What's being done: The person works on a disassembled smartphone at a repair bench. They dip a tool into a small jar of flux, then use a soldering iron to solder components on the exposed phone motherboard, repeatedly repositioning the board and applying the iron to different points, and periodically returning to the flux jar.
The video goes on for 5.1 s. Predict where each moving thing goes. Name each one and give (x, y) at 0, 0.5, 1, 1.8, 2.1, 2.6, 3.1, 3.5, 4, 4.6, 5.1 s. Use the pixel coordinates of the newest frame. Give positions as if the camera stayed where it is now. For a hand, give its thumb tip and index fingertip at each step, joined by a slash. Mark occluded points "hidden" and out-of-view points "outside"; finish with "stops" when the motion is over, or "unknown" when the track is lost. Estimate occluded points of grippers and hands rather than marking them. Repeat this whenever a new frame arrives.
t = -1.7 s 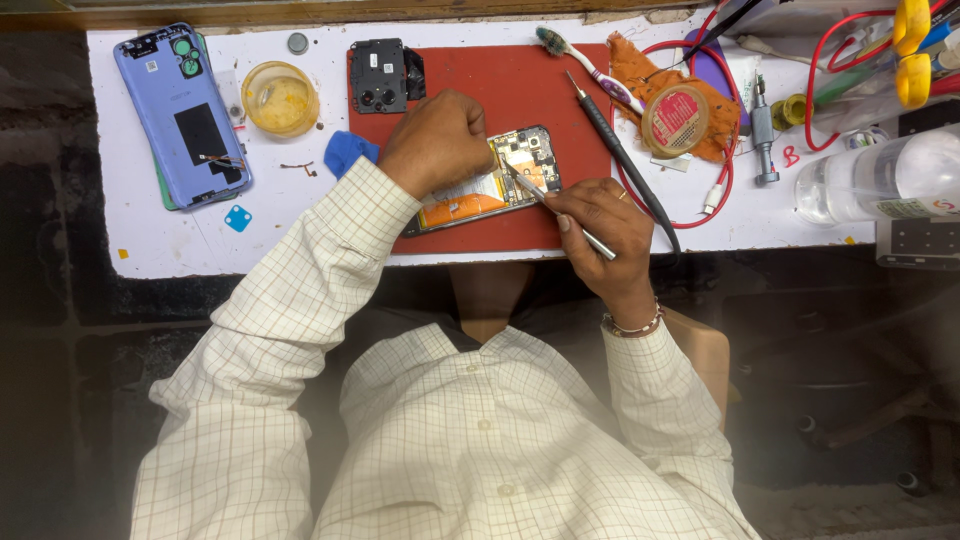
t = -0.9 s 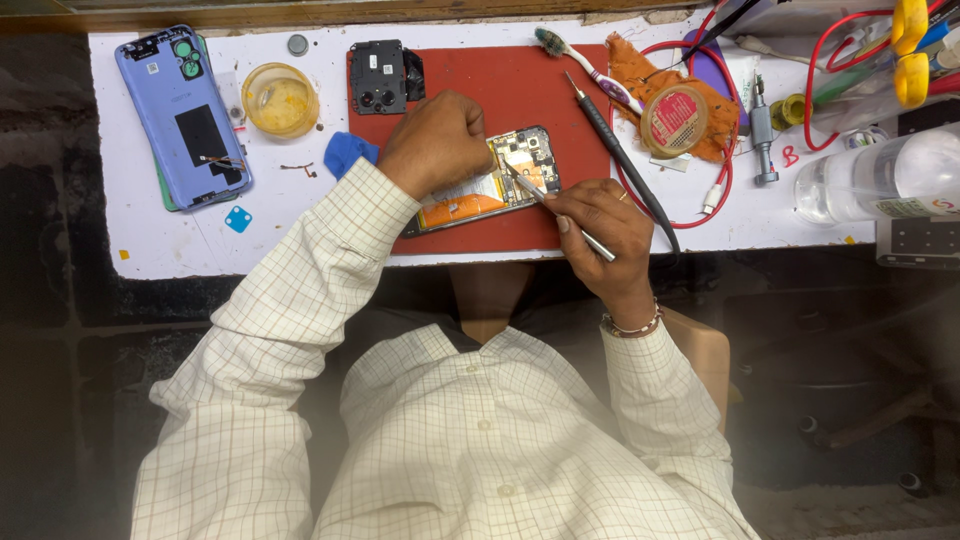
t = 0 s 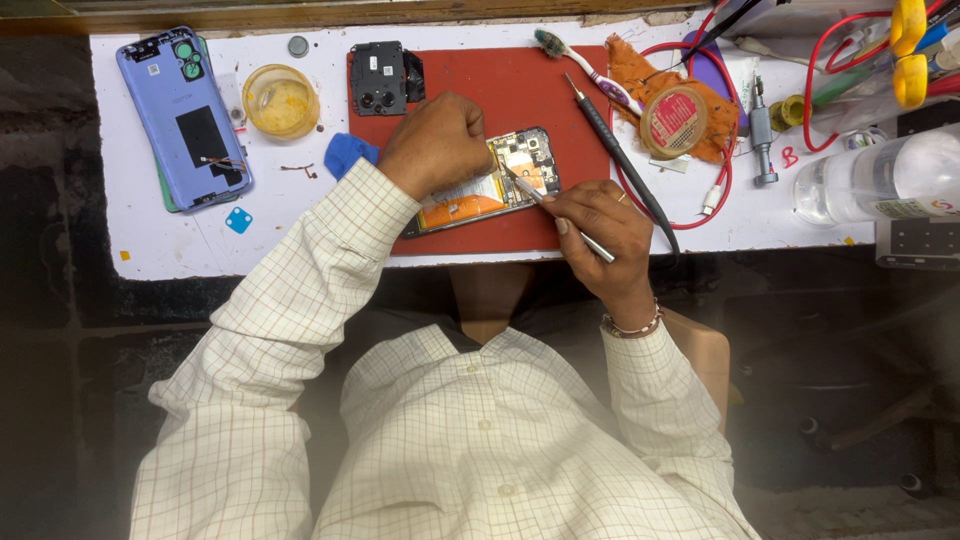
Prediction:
silver precision knife: (558, 213) (558, 213) (558, 215) (560, 211) (558, 211) (557, 210) (557, 207) (597, 203) (607, 200) (458, 173) (438, 168)
small jar of yellow flux: (281, 104) (281, 104) (281, 104) (281, 104) (281, 104) (281, 104) (281, 104) (281, 104) (281, 104) (308, 92) (332, 121)
left hand: (481, 169)/(466, 162) (482, 168)/(470, 162) (480, 170)/(466, 163) (480, 168)/(467, 161) (480, 168)/(467, 162) (481, 167)/(468, 160) (481, 167)/(468, 161) (485, 162)/(470, 157) (430, 156)/(406, 157) (350, 118)/(272, 44) (374, 146)/(312, 81)
right hand: (560, 215)/(551, 197) (560, 215)/(551, 197) (559, 215)/(550, 198) (562, 212)/(553, 194) (560, 213)/(552, 195) (559, 213)/(550, 195) (560, 213)/(552, 195) (600, 203)/(588, 179) (600, 191)/(603, 178) (436, 168)/(434, 151) (417, 165)/(413, 146)

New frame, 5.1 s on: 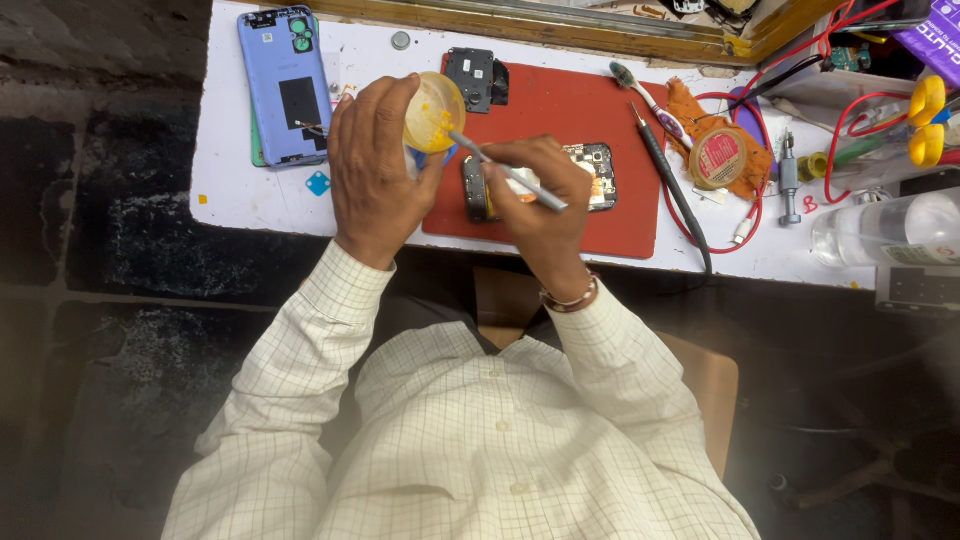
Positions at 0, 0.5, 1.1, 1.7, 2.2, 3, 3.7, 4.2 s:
silver precision knife: (507, 171) (570, 172) (525, 191) (564, 186) (631, 232) (621, 240) (606, 240) (602, 238)
small jar of yellow flux: (429, 112) (394, 98) (470, 138) (429, 111) (385, 92) stops
left hand: (442, 147)/(411, 77) (415, 134)/(369, 68) (476, 177)/(454, 116) (445, 150)/(399, 84) (396, 133)/(368, 86) (554, 235)/(550, 181) stops
right hand: (489, 166)/(489, 148) (589, 172)/(575, 167) (513, 188)/(519, 172) (567, 186)/(563, 171) (619, 225)/(631, 213) (610, 236)/(620, 225) (597, 233)/(607, 223) (593, 234)/(602, 221)

